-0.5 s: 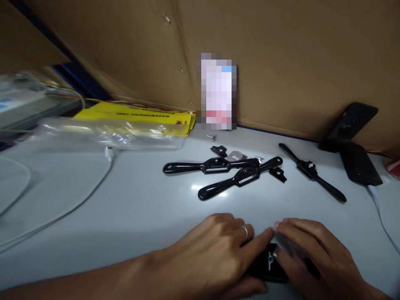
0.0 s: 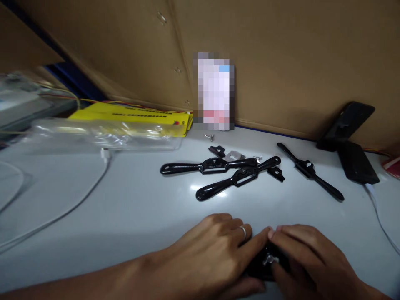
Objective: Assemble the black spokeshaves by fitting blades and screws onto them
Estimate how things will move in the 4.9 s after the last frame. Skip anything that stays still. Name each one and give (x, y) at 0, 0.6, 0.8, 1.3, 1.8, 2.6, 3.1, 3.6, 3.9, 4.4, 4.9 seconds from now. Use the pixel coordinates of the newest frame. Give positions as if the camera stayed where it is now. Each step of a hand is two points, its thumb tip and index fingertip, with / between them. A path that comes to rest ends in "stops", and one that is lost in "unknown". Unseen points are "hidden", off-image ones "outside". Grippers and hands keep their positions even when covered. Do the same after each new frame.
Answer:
black spokeshave body: (262, 265) (260, 266) (261, 265) (263, 261) (264, 262) (267, 261) (268, 253) (253, 196) (248, 183) stops
black spokeshave body: (306, 169) (306, 169) (306, 169) (306, 169) (306, 169) (306, 169) (306, 169) (308, 170) (317, 176) (280, 227) (273, 256)
silver thumb screw: (269, 259) (271, 260) (271, 260) (270, 256) (270, 259) (302, 182) stops
silver thumb screw: (308, 164) (308, 164) (308, 164) (308, 164) (308, 164) (308, 164) (308, 164) (310, 166) (320, 171) (282, 218) (276, 251)
black cap plate: hidden hidden hidden (268, 258) (266, 257) (270, 252) (285, 199) (282, 180) stops
black cap plate: (308, 167) (308, 167) (308, 167) (308, 167) (308, 167) (308, 167) (308, 167) (309, 168) (318, 174) (281, 223) (274, 253)
grey slotted blade: hidden hidden hidden hidden hidden (271, 244) (281, 209) (280, 203) stops
left hand: (264, 282)/(270, 234) (265, 286)/(267, 237) (264, 280)/(266, 240) (263, 279)/(262, 239) (262, 277)/(250, 255) (261, 276)/(249, 254) (262, 265)/(248, 254) (242, 205)/(232, 203) (239, 190)/(229, 187) (258, 246)/(263, 216) (268, 272)/(261, 241)
right hand: (284, 252)/(264, 239) (294, 247)/(264, 252) (279, 257)/(261, 244) (285, 252)/(269, 246) (286, 257)/(268, 258) (270, 251)/(272, 251) (297, 190)/(294, 198) (322, 185)/(323, 184) (320, 191)/(332, 192) (303, 237)/(299, 233) (278, 247)/(282, 248)

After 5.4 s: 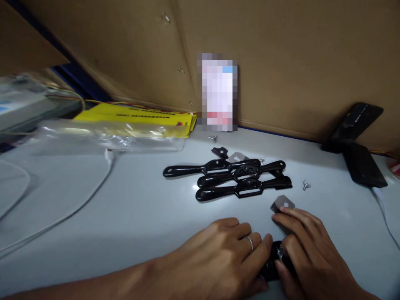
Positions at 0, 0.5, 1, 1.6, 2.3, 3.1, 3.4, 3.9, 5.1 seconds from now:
black spokeshave body: (275, 260) (275, 263) (276, 267) (279, 269) (279, 269) (283, 269) (283, 272) (277, 269) (275, 225)
silver thumb screw: (281, 251) (282, 255) (282, 256) (286, 262) (287, 262) (289, 265) (288, 269) (286, 266) hidden
black cap plate: (277, 255) (277, 257) (277, 261) (281, 263) (282, 261) (284, 264) (282, 265) (284, 257) (302, 183)
left hand: (266, 275)/(268, 250) (267, 274)/(259, 261) (267, 274)/(261, 257) (267, 276)/(264, 255) (268, 275)/(264, 254) (267, 275)/(269, 251) (269, 277)/(270, 249) (268, 275)/(263, 257) (251, 209)/(251, 199)
right hand: (281, 252)/(277, 249) (283, 250)/(270, 242) (292, 254)/(273, 250) (302, 252)/(282, 263) (298, 256)/(279, 262) (305, 251)/(288, 261) (300, 261)/(287, 260) (298, 264)/(276, 273) (311, 190)/(299, 175)

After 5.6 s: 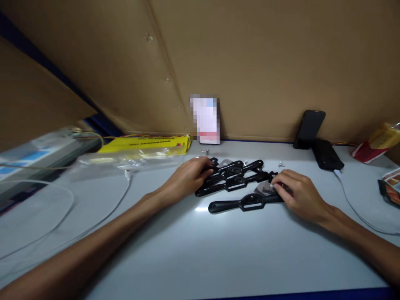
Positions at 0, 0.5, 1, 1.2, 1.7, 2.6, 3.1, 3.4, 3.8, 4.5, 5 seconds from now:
black spokeshave body: (211, 165) (239, 211) (240, 218) (237, 216) (240, 216) (239, 216) (238, 216) (259, 226) stops
grey slotted blade: (267, 188) (267, 188) (267, 188) (267, 188) (267, 188) (281, 191) (278, 180) (257, 209) (260, 217) stops
left hand: (211, 169)/(210, 170) (234, 204)/(238, 209) (234, 211)/(239, 216) (233, 210)/(240, 211) (236, 209)/(241, 212) (246, 233)/(264, 216) (235, 222)/(237, 211) (244, 228)/(245, 219) (242, 224)/(237, 227) (243, 222)/(237, 225) (244, 223)/(239, 223)
right hand: (277, 183)/(273, 189) (289, 167)/(276, 159) (276, 174)/(272, 177) (275, 178)/(272, 181) (299, 166)/(296, 167) (281, 197)/(283, 188) (279, 178)/(277, 181) (263, 208)/(258, 212) (262, 210)/(255, 215) (273, 191)/(267, 199) (278, 181)/(266, 172)

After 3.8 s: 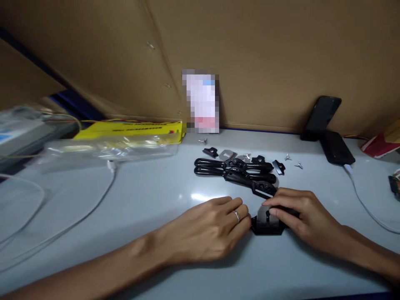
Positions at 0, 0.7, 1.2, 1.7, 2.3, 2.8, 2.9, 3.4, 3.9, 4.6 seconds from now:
silver thumb screw: (299, 165) (299, 165) (299, 165) (299, 165) (299, 165) (299, 165) (299, 165) (297, 174) (267, 211) (264, 213)
black cap plate: (279, 167) (279, 167) (278, 166) (299, 174) (265, 219) stops
grey slotted blade: (267, 217) (268, 220) (267, 218) (267, 219) (262, 214) (266, 214) (266, 214) (267, 215) (260, 213) hidden
left hand: (247, 224)/(241, 227) (248, 222)/(240, 224) (249, 223)/(243, 222) (249, 222)/(243, 223) (249, 222)/(240, 223) (248, 221)/(241, 223) (248, 221)/(241, 223) (249, 225)/(246, 220) (245, 222)/(248, 219) (249, 224)/(245, 223)
right hand: (270, 209)/(261, 214) (282, 189)/(275, 197) (285, 176)/(272, 166) (295, 171)/(288, 169) (273, 216)/(275, 222) (307, 151)/(305, 157) (305, 155)/(303, 157) (296, 173)/(295, 176) (267, 210)/(266, 217) (266, 210)/(267, 221)

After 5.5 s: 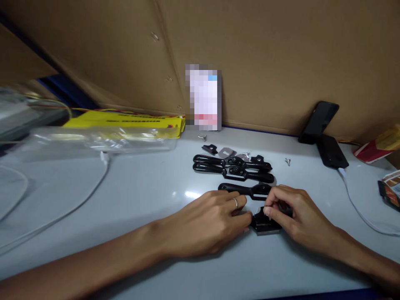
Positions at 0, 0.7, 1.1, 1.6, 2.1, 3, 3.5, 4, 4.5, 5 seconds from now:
right hand: (267, 206)/(272, 215) (268, 207)/(259, 212) (266, 211)/(256, 217) (266, 205)/(269, 218) (265, 204)/(270, 216) (265, 209)/(259, 217) (264, 207)/(266, 216) (266, 205)/(271, 217) (265, 213)/(264, 221) (264, 212)/(262, 221)

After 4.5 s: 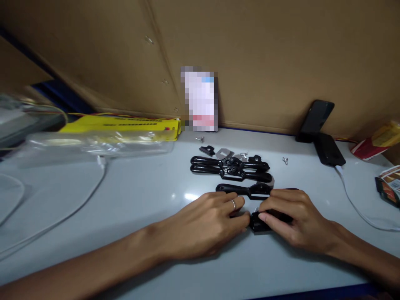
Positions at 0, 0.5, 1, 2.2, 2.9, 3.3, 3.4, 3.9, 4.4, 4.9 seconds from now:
left hand: (240, 221)/(237, 226) (238, 221)/(237, 226) (240, 221)/(239, 225) (239, 220)/(237, 226) (244, 223)/(247, 218) stops
right hand: (262, 212)/(261, 220) (261, 211)/(260, 221) (262, 207)/(266, 222) (263, 213)/(259, 220) (275, 204)/(268, 214) (276, 201)/(267, 210) (274, 203)/(267, 213) (277, 205)/(268, 215) (273, 212)/(257, 218) (276, 208)/(260, 211)

